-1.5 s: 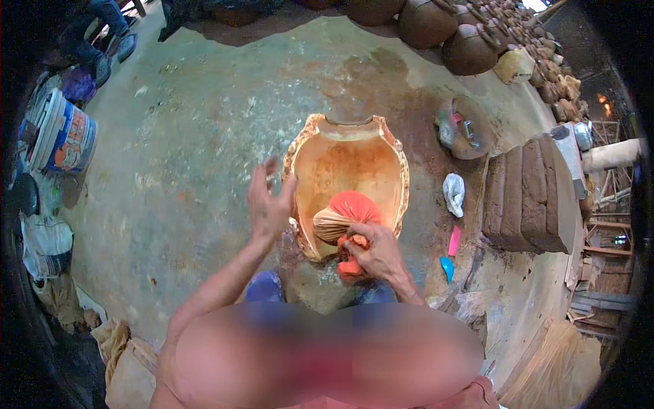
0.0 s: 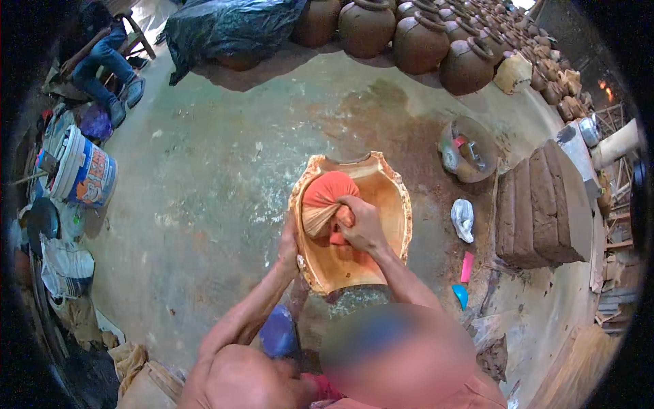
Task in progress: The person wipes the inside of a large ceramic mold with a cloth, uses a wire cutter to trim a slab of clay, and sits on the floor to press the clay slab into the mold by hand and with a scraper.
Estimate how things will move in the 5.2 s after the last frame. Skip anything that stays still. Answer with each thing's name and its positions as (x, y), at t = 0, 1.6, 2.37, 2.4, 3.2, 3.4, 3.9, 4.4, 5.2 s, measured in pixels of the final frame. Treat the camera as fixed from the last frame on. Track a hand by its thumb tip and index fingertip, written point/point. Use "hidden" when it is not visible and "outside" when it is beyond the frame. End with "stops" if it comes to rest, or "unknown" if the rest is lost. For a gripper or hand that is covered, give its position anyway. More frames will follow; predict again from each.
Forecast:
orange cloth bundle: (327, 202) (386, 219) (376, 256) (374, 257) (341, 204) (307, 210) (179, 233) (171, 244) (187, 238)
orange-tan ceramic mold: (350, 223) (375, 216) (372, 218) (370, 219) (363, 214) stops
pink plastic scraper: (467, 267) (467, 267) (467, 267) (467, 267) (467, 267) (467, 267) (463, 268) (460, 270) (516, 303)
left hand: (291, 212)/(311, 207) (351, 227)/(329, 190) (341, 233)/(322, 197) (340, 234)/(321, 199) (307, 229)/(280, 180) (290, 260)/(288, 190) (180, 247)/(172, 246) (168, 264)/(163, 269) (537, 303)/(516, 279)
right hand: (342, 219)/(340, 199) (391, 230)/(394, 215) (385, 263)/(389, 246) (383, 260)/(387, 244) (340, 234)/(338, 203) (295, 257)/(283, 220) (471, 244)/(478, 230) (457, 282)/(460, 272) (501, 320)/(499, 322)

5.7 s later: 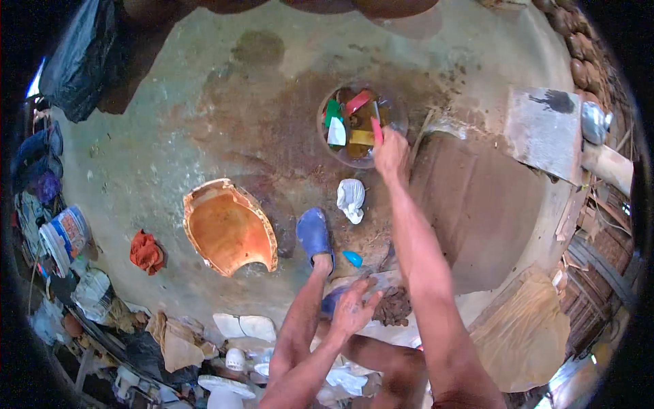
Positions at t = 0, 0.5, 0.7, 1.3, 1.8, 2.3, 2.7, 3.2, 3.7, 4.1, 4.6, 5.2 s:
pink plastic scraper: (377, 131) (374, 116) (408, 145) (525, 170) (493, 149) (448, 274) (436, 277) (491, 188) (527, 162) (479, 263) (470, 285) (478, 283)
left hand: (381, 292)/(374, 280) (396, 277)/(394, 269) (403, 278)/(400, 268) (423, 286)/(434, 273) (422, 289)/(428, 271) (412, 295)/(429, 272) (414, 294)/(433, 270) (423, 290)/(436, 271) (429, 288)/(450, 271) (425, 290)/(442, 272) stops
right hand: (379, 133)/(383, 137) (376, 121)/(380, 120) (414, 151)/(418, 148) (522, 184)/(521, 185) (506, 160)/(500, 147) (467, 284)/(467, 273) (455, 286)/(450, 280) (504, 204)/(500, 196) (538, 176)/(535, 171) (494, 270)/(494, 266) (486, 287)/(483, 280) (491, 287)/(490, 283)

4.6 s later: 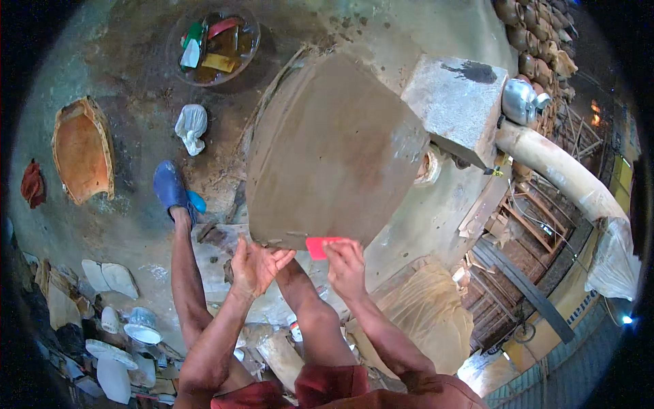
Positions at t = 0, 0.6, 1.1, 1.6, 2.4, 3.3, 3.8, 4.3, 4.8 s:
pink plastic scraper: (321, 247) (331, 249) (369, 195) (364, 242) (408, 209) (305, 146) (400, 95) (274, 237) (197, 155)
left hand: (236, 235)/(275, 222) (232, 234)/(270, 219) (227, 235)/(264, 218) (236, 234)/(238, 213) (243, 259)/(238, 205) unknown
right hand: (337, 251)/(329, 239) (346, 253)/(343, 246) (392, 207)/(388, 194) (365, 251)/(366, 247) (409, 208)/(407, 213) (313, 158)/(300, 137) (401, 112)/(395, 96) (278, 252)/(270, 236) (325, 255)/(337, 243)

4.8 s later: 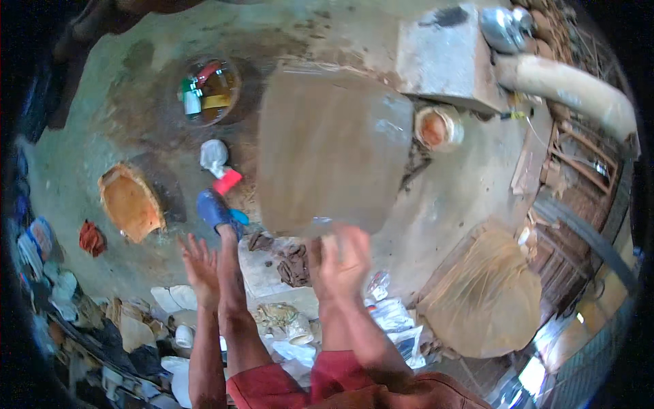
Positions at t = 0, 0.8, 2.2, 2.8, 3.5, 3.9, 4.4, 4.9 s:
long black wire cutter: (414, 172) (446, 224) (421, 137) (337, 76) (292, 60) (294, 64) (324, 76) (329, 85)
left hand: (181, 256)/(178, 239) (412, 217)/(408, 190) (410, 205)/(437, 153) (242, 106)/(246, 81) (191, 105)/(202, 89) (191, 112)/(204, 93) (229, 114)/(236, 91) (231, 110)/(240, 89)
right hand: (327, 236)/(338, 225) (402, 277)/(415, 264) (461, 235)/(475, 216) (429, 130)/(431, 110) (397, 118)/(387, 95) (399, 117)/(387, 97) (421, 126)/(411, 109) (417, 140)/(413, 120)

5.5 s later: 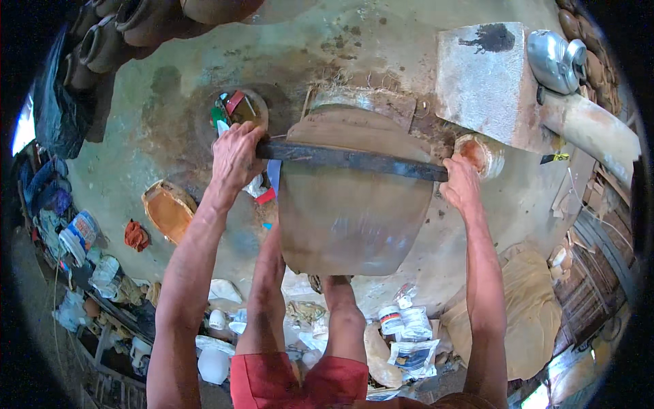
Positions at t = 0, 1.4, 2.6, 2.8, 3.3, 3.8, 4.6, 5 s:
long black wire cutter: (349, 160) (335, 285) (449, 215) (443, 211) stops
flat brown clay slab: (353, 210) (353, 210) (353, 210) (353, 210) (353, 210) (358, 212) (360, 211) (330, 341)
left hand: (257, 152)/(260, 140) (267, 277)/(272, 266) (328, 296)/(333, 282) (311, 285)/(315, 271) (318, 287)/(331, 261) (321, 277)/(350, 260) (381, 293)/(396, 260) (337, 407)/(365, 375)
right hand: (446, 184)/(447, 171) (393, 291)/(398, 279) (418, 213)/(414, 211) (383, 272)/(369, 264) (350, 266)/(349, 275) (382, 297)/(368, 288) (347, 292)/(337, 281) (329, 320)/(325, 304)

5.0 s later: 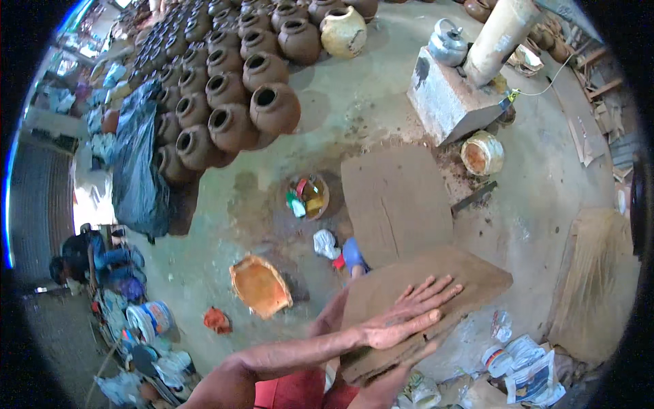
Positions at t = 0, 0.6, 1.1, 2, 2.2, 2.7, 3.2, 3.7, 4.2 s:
orange-tan ceramic mold: (260, 285) (260, 285) (260, 285) (260, 285) (260, 285) (260, 285) (260, 285) (260, 285) (250, 242)
flat brown clay slab: (419, 305) (351, 349) (278, 286) (268, 282) (268, 283) (264, 282) (262, 284) (265, 283) (275, 268)
left hand: (439, 320)/(456, 287) (334, 363)/(345, 333) (259, 306)/(259, 280) (238, 295)/(248, 284) (241, 294)/(250, 285) (252, 282)/(242, 270) (239, 285)/(219, 279) (244, 280)/(225, 273) (240, 282)/(252, 272)
right hand: (417, 308)/(410, 303) (352, 332)/(350, 322) (281, 290)/(278, 282) (288, 267)/(297, 254) (287, 274)/(293, 263) (273, 276)/(273, 265) (286, 266)/(292, 252) (279, 265)/(278, 248) (312, 262)/(313, 255)

